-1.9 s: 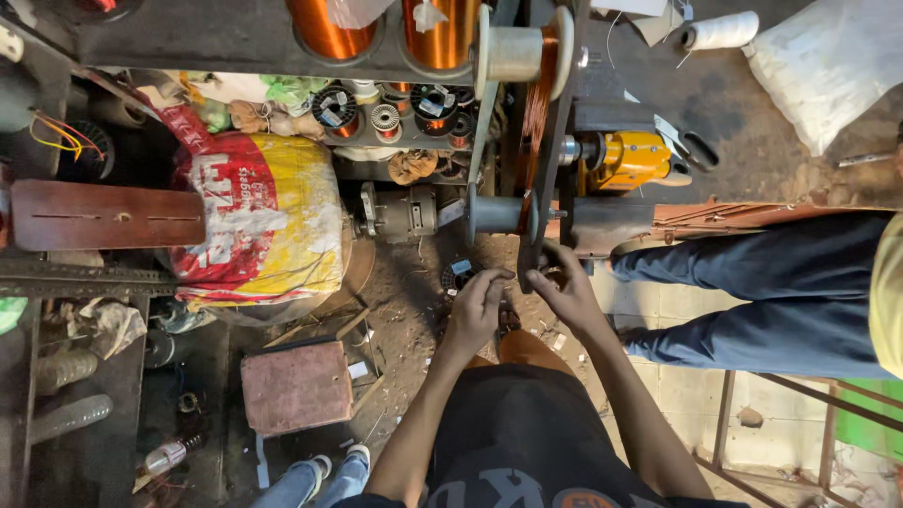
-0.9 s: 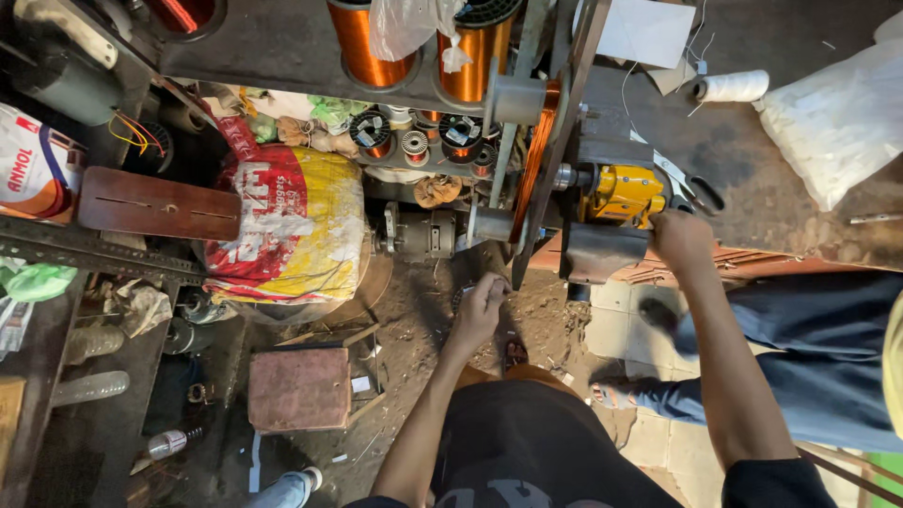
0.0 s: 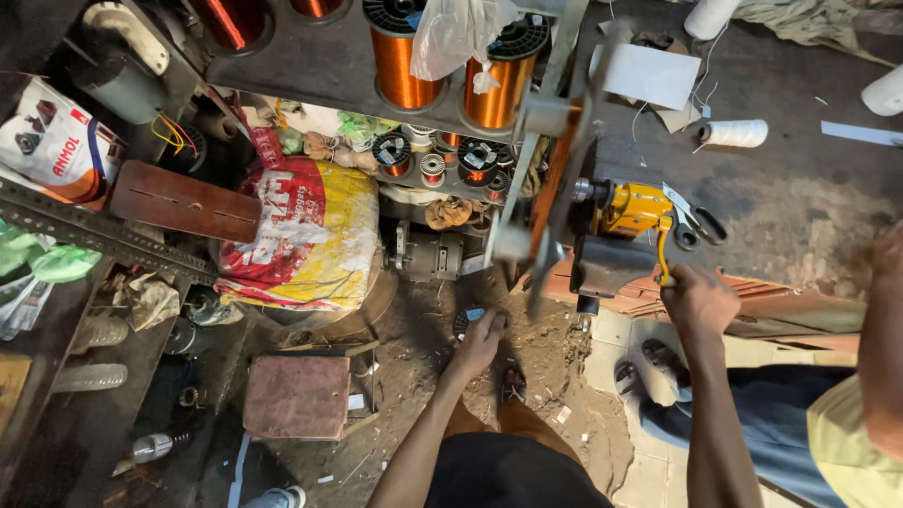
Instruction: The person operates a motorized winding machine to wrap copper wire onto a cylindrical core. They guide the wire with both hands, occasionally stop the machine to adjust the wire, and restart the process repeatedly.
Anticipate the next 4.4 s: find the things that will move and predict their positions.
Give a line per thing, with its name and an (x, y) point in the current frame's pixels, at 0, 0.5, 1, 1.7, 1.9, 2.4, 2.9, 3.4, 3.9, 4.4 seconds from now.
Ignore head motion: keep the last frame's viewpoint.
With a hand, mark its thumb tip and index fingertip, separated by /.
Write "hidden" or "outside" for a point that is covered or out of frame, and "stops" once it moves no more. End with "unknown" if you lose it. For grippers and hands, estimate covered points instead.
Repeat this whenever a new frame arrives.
winding frame with two bobbins and copper coil: (550, 183) (549, 188) (546, 214) (541, 188) (552, 203) (555, 219) (557, 198) (546, 199) (546, 186) (552, 194)
yellow crank handle: (663, 257) (699, 256) (684, 216) (668, 265) (691, 248) (670, 214) (678, 268) (675, 205) (674, 264) (682, 200)
left hand: (503, 322)/(506, 322) (502, 323)/(504, 318) (495, 337)/(501, 339) (495, 339)/(500, 341) (496, 339)/(502, 343) (492, 345)/(498, 347) (493, 347)/(499, 351) stops
right hand: (673, 281)/(674, 278) (744, 234)/(735, 252) (701, 187)/(704, 191) (692, 265)/(687, 275) (737, 231)/(732, 249) (671, 212)/(676, 207) (710, 258)/(705, 278) (683, 192)/(687, 185) (701, 271)/(696, 280) (690, 185)/(697, 180)

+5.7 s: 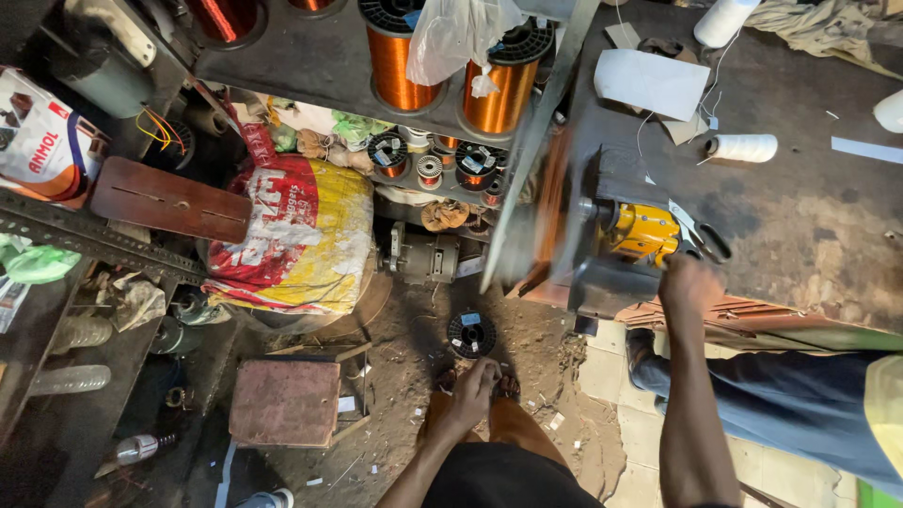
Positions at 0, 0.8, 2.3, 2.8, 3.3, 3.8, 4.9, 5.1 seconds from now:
winding frame with two bobbins and copper coil: (550, 205) (566, 219) (553, 201) (550, 216) (553, 195) (548, 224) (549, 227) (545, 218)
yellow crank handle: (665, 254) (685, 218) (666, 274) (699, 224) (664, 264) (704, 250) (702, 257) (696, 231)
right hand: (665, 267)/(674, 271) (698, 210)/(703, 204) (681, 293)/(681, 298) (728, 210)/(722, 202) (677, 284)/(667, 285) (741, 227)/(733, 239) (745, 246)/(734, 255) (718, 211)/(718, 206)

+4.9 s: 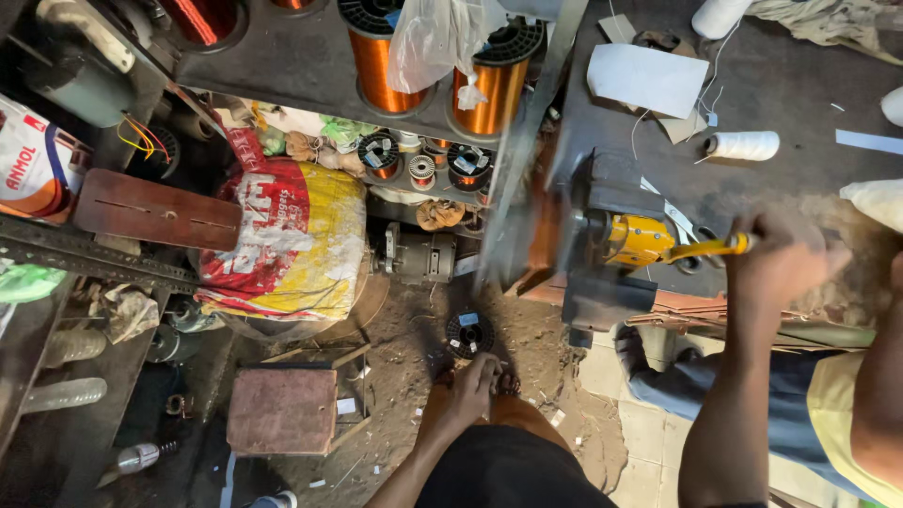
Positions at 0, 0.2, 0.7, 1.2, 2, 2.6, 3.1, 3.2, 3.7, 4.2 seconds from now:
winding frame with two bobbins and copper coil: (547, 219) (544, 209) (554, 189) (557, 213) (551, 201) (552, 219) (543, 239) (537, 228) (534, 236) (539, 213)
yellow crank handle: (705, 248) (699, 221) (664, 261) (711, 241) (671, 279) (713, 231) (686, 222) (678, 227) (667, 255) (664, 258)
left hand: (492, 367)/(497, 371) (492, 368)/(495, 373) (487, 368)/(494, 371) (491, 367)/(495, 372) (491, 361)/(499, 368) (497, 347)/(503, 353) (496, 339)/(503, 345) (496, 338)/(503, 344) (498, 334)/(504, 341) (501, 331)/(507, 338)
right hand: (750, 237)/(739, 247) (722, 200)/(722, 195) (679, 277)/(672, 273) (748, 220)/(744, 217) (704, 277)/(694, 299) (759, 213)/(747, 213) (687, 200)/(705, 202) (677, 216)/(693, 211) (651, 264)/(656, 228) (649, 268)/(659, 237)

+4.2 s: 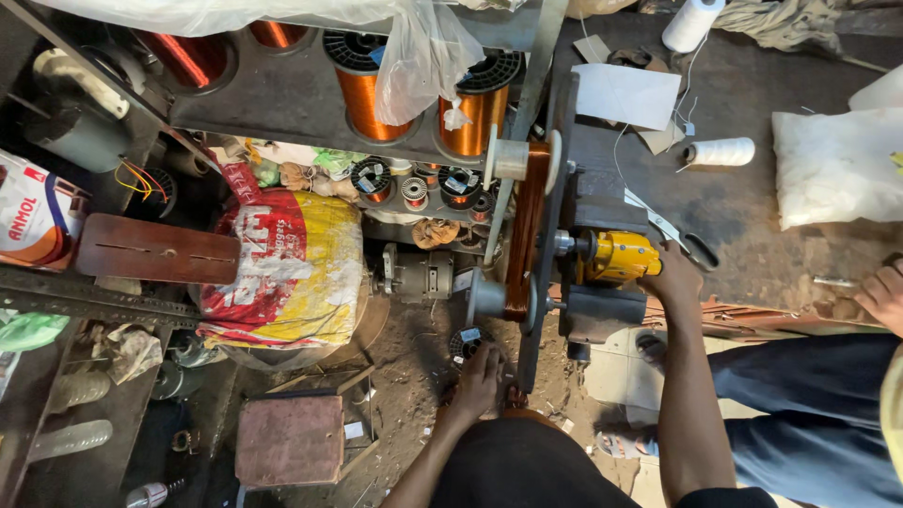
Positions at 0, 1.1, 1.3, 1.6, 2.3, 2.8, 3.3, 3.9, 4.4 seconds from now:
winding frame with two bobbins and copper coil: (526, 230) (536, 222) (545, 222) (541, 222) (522, 228) (524, 224) (508, 219) stops
white tying thread: (615, 152) (615, 152) (615, 152) (615, 152) (627, 167) (597, 179) (524, 261) (515, 246) (507, 248)
left hand: (497, 352)/(503, 359) (488, 254)/(494, 243) (537, 263)/(538, 256) (528, 272)/(523, 258) (511, 278)/(506, 267) (517, 277)/(506, 247) (503, 269)/(493, 238) (492, 257)/(496, 231) (465, 252)/(466, 247)
right hand: (640, 277)/(646, 246) (523, 379)/(516, 366) (518, 381)/(511, 371) (585, 367)/(582, 364) (726, 277)/(732, 272) (608, 234)/(606, 219) (524, 256)/(520, 235) (513, 252)/(509, 237) (531, 249)/(528, 229)

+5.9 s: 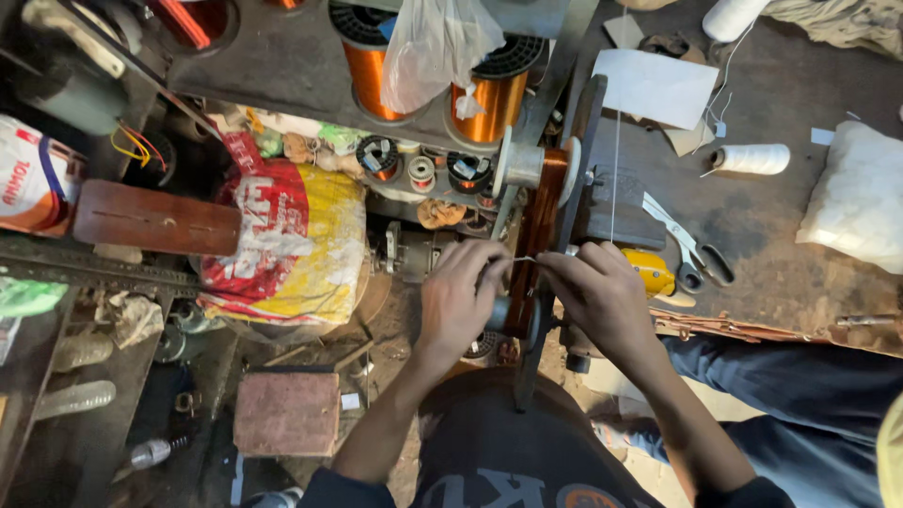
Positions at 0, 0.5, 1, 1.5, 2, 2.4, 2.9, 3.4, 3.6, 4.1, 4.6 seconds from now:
white tying thread: (523, 258) (524, 255) (535, 269) (541, 251) (546, 251) (541, 257) (543, 260) (548, 253) (536, 251) (523, 252) (548, 281)
left hand: (498, 262)/(503, 249) (513, 282)/(523, 260) (537, 280)/(531, 269) (532, 257)/(534, 237) (543, 265)/(533, 244) (536, 263)/(528, 242) (539, 271)/(531, 253) (543, 260)/(536, 246) (528, 259)/(520, 244) (513, 263)/(512, 247) (546, 302)/(550, 272)
right hand: (545, 274)/(543, 256) (556, 267)/(540, 237) (548, 264)/(543, 252) (552, 261)/(553, 251) (552, 255)/(561, 240) (550, 263)/(549, 253) (547, 260)/(546, 254) (547, 261)/(544, 252) (551, 263)/(549, 253) (550, 281)/(542, 253) (592, 291)/(598, 267)

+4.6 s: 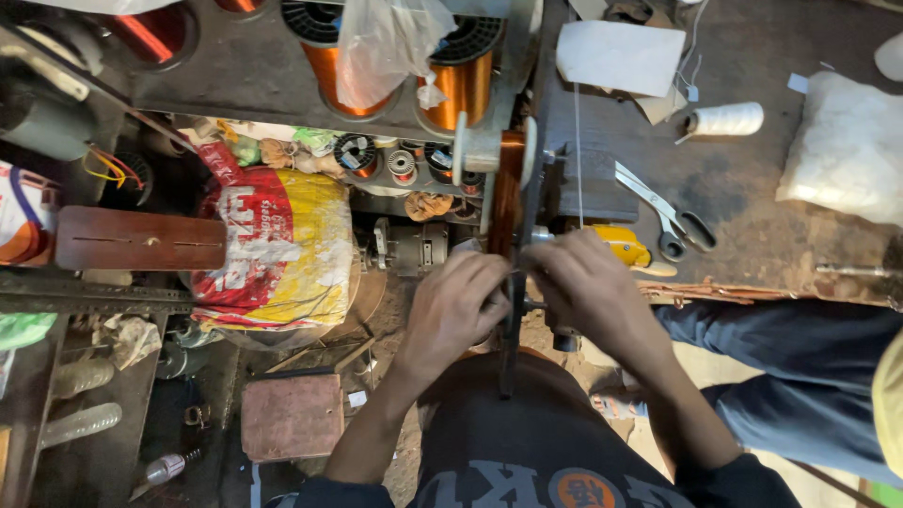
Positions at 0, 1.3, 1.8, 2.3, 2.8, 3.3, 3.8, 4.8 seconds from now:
black-handled scissors: (665, 212) (567, 406) (520, 389) (487, 328) (620, 384) (763, 230) (674, 196) (589, 274)
white tying thread: (514, 270) (505, 266) (512, 257) (513, 247) (538, 195) (559, 148) (579, 105) (579, 105)
left hand: (502, 294)/(500, 264) (474, 282)/(465, 273) (468, 273)/(460, 268) (469, 280)/(464, 272) (570, 295)/(561, 288) (737, 283)/(740, 273) (706, 339)/(717, 312) (502, 344)/(463, 318)
right hand: (545, 277)/(546, 253) (604, 433)/(543, 437) (538, 451)/(503, 447) (475, 365)/(462, 362) (626, 472)/(596, 421) (758, 281)/(777, 252) (688, 224)/(695, 208) (466, 299)/(465, 302)

